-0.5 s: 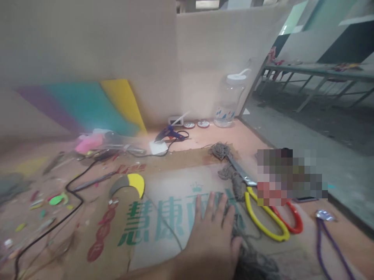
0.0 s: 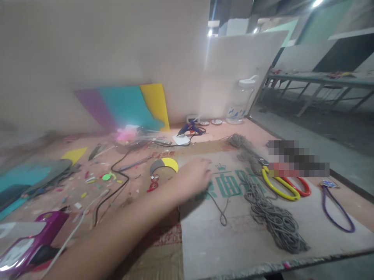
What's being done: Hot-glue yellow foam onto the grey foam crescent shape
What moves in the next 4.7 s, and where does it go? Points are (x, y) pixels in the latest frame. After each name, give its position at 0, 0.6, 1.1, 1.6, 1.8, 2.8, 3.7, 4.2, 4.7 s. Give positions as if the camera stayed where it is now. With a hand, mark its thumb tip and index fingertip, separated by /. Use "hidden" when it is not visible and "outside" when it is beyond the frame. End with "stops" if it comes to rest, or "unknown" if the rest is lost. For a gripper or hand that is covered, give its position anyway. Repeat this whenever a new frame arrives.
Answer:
yellow and grey foam crescent: (163, 163) (169, 162) (168, 162) (167, 157) (185, 150) (193, 156) (197, 157) (200, 150) (206, 153)
left hand: (212, 171)/(212, 164) (166, 159)/(169, 154) (172, 161)/(167, 158) (168, 160)/(167, 159) (184, 152)/(181, 157) (195, 156)/(194, 157) (197, 155)/(193, 159) (197, 146)/(194, 150) (200, 150)/(195, 157)

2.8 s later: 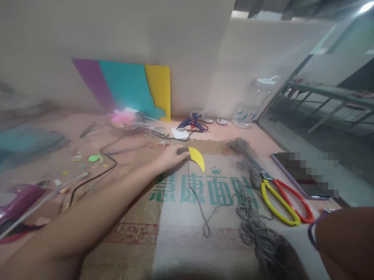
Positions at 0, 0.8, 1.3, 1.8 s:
yellow and grey foam crescent: (191, 153) (194, 154) (197, 148) (203, 152)
left hand: (192, 153)/(191, 154) (194, 152)/(190, 156) (194, 142)/(191, 147) (197, 147)/(190, 155)

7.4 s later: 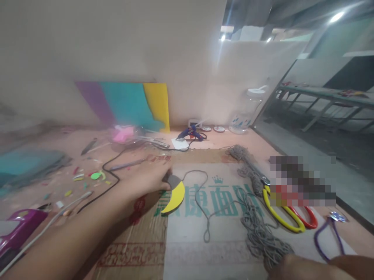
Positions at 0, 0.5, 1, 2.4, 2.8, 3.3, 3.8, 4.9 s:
yellow and grey foam crescent: (176, 186) (179, 179) (190, 165) (189, 163) (188, 162) (188, 171) (198, 178) (185, 161)
blue hot glue gun: (191, 131) (191, 131) (191, 131) (213, 131) (227, 153) (238, 148) (234, 148) (220, 163)
left hand: (166, 189)/(168, 178) (175, 180)/(172, 178) (183, 161)/(179, 170) (178, 160)/(185, 162) (186, 171)/(187, 159) (186, 169)/(186, 170) (191, 189)/(196, 175) (179, 158)/(176, 157)

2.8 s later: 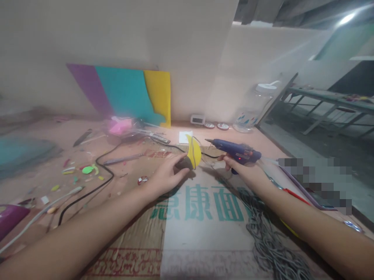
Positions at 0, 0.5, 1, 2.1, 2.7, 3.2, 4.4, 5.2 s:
yellow and grey foam crescent: (191, 159) (190, 168) (202, 177) (188, 158) stops
blue hot glue gun: (236, 151) (250, 146) (246, 146) (228, 162) (222, 166) (222, 166) (222, 168) (219, 168)
left hand: (188, 168)/(189, 155) (188, 166)/(187, 167) (193, 189)/(199, 173) (182, 153)/(177, 152) (184, 155)/(182, 160) (184, 156)/(181, 162) (182, 154)/(176, 165) (182, 154)/(179, 165)
right hand: (223, 156)/(223, 161) (234, 147)/(231, 153) (230, 153)/(223, 147) (217, 168)/(215, 171) (214, 172)/(214, 174) (214, 171)/(214, 171) (213, 174)/(211, 172) (211, 173)/(210, 171)

